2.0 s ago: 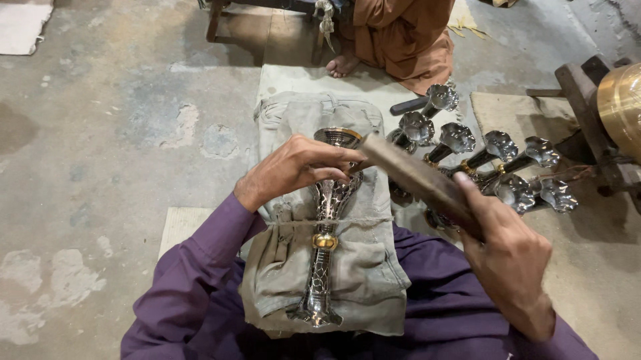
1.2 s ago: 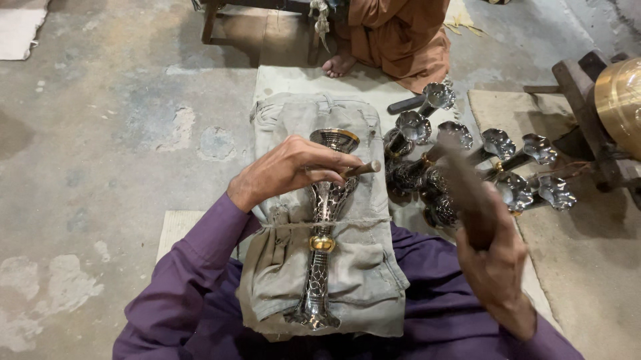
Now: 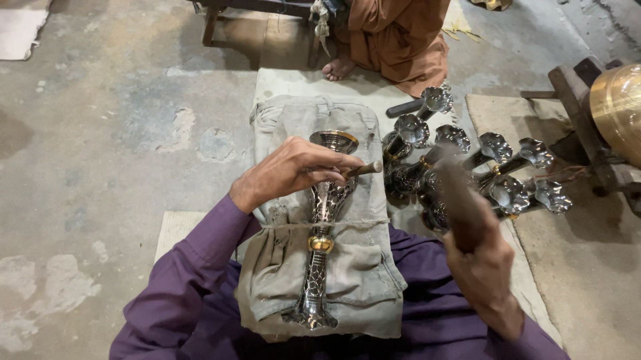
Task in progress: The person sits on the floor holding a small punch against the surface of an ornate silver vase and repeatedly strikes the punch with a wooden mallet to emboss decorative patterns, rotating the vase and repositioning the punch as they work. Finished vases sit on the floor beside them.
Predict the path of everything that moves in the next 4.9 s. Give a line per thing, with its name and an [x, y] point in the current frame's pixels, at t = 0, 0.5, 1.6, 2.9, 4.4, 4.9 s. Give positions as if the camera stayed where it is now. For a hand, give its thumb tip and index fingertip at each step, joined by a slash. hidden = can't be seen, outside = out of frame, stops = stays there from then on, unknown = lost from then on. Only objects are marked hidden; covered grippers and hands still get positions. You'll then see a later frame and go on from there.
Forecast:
wooden mallet stick: [460, 202] [413, 184] [481, 200] [428, 182] [445, 97] [436, 88]
small metal punch: [363, 170] [368, 164] [379, 174] [308, 138] stops
left hand: [342, 183]/[364, 162] [353, 178]/[375, 152] [351, 173]/[383, 163] [319, 159]/[308, 130] stops
right hand: [448, 227]/[479, 191] [427, 228]/[437, 177] [447, 226]/[471, 204] [442, 217]/[445, 175] [435, 101]/[398, 74] [447, 98]/[413, 61]

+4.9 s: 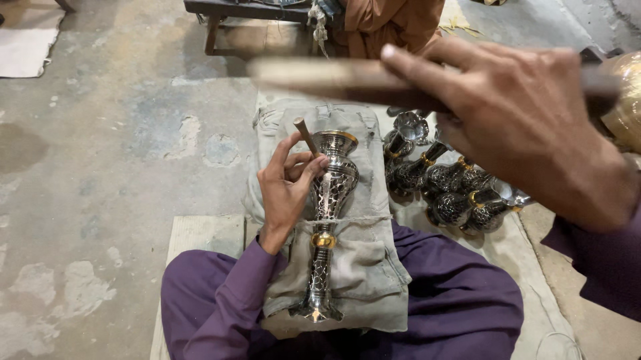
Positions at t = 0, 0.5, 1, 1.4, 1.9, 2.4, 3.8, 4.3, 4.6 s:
wooden mallet stick: [431, 85] [407, 80] [405, 86] [405, 85] [434, 105] [420, 95] [463, 103] [428, 98] [397, 98]
right hand: [442, 94]/[407, 60] [424, 108]/[410, 54] [422, 106]/[399, 61] [425, 107]/[404, 60] [443, 116]/[418, 79] [441, 117]/[421, 69] [453, 102]/[415, 78] [435, 109]/[410, 71] [425, 116]/[399, 70]

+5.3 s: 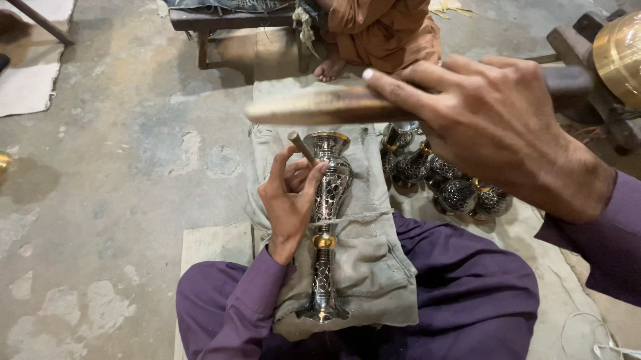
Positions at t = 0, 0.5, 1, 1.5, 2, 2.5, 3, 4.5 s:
wooden mallet stick: [416, 99] [425, 109] [453, 192] [410, 203] [438, 174] [431, 184] [442, 190] [421, 193]
small metal punch: [304, 151] [302, 158] [351, 146] [361, 156] [360, 157] [363, 157] stops
left hand: [322, 166]/[301, 144] [320, 170]/[299, 152] [339, 164]/[355, 135] [346, 174]/[366, 146] [346, 172]/[366, 145] [346, 176]/[367, 146] [345, 178]/[367, 150] [347, 177]/[374, 151]
right hand: [415, 99]/[379, 77] [401, 120]/[370, 87] [385, 235]/[398, 213] [425, 231]/[428, 187] [452, 211]/[464, 170] [446, 219]/[456, 176] [446, 230]/[460, 185] [433, 237]/[449, 191]

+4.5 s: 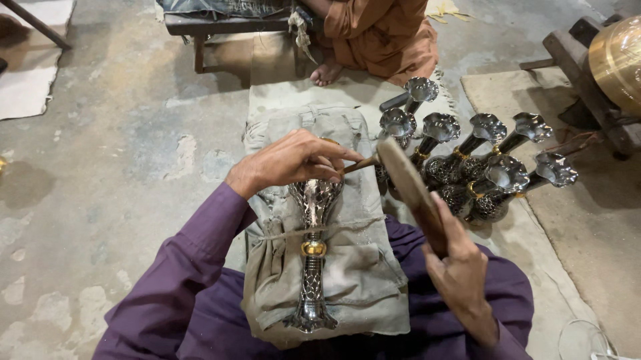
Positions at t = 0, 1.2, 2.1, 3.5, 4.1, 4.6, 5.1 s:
wooden mallet stick: [416, 198] [440, 217] [400, 169] [347, 131] [386, 135] [380, 134] [362, 128]
small metal punch: [360, 166] [366, 170] [304, 179] stops
left hand: [340, 183]/[367, 157] [341, 181]/[368, 160] [310, 193]/[300, 165] [309, 194]/[290, 168] [309, 194]/[292, 169] [308, 196]/[292, 169] [309, 195]/[297, 170]
right hand: [428, 242]/[443, 197] [426, 239]/[446, 206] [436, 199]/[433, 158] [389, 143]/[355, 105] [394, 139]/[357, 112] [400, 139]/[366, 107] [406, 138]/[374, 106]

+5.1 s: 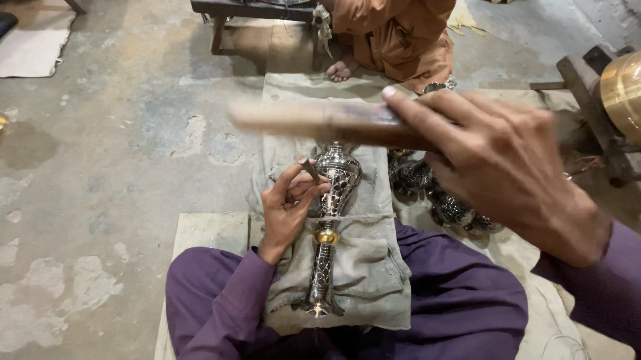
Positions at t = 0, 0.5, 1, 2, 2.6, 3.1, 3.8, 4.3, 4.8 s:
wooden mallet stick: [386, 124] [381, 124] [389, 127] [417, 124] [376, 96] [462, 134] [440, 140] [436, 140] [432, 138]
small metal punch: [312, 173] [317, 172] [319, 170] stops
left hand: [319, 187]/[310, 160] [320, 188]/[313, 158] [322, 186]/[317, 157] [323, 182]/[319, 153] [325, 183]/[320, 155] [328, 182]/[321, 152] [327, 183]/[320, 154] stops
right hand: [427, 139]/[401, 103] [432, 148]/[407, 111] [444, 156]/[421, 112] [451, 134]/[419, 98] [437, 139]/[417, 80] [458, 145]/[434, 112] [440, 150]/[416, 110] [440, 145]/[414, 111] [439, 144]/[413, 110]

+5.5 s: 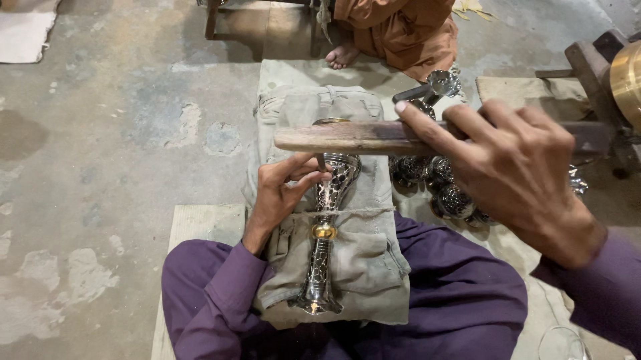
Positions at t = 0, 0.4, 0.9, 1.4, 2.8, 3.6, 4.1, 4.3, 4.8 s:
wooden mallet stick: [441, 138] [428, 142] [438, 154] [421, 111] [411, 127] [367, 123] [373, 114] [375, 134] [387, 124]
right hand: [439, 142]/[412, 110] [437, 146]/[420, 103] [452, 159]/[432, 124] [451, 140]/[443, 97] [436, 144]/[419, 107] [412, 148]/[395, 104] [410, 147]/[402, 102] [414, 150]/[406, 107] [422, 143]/[420, 105]

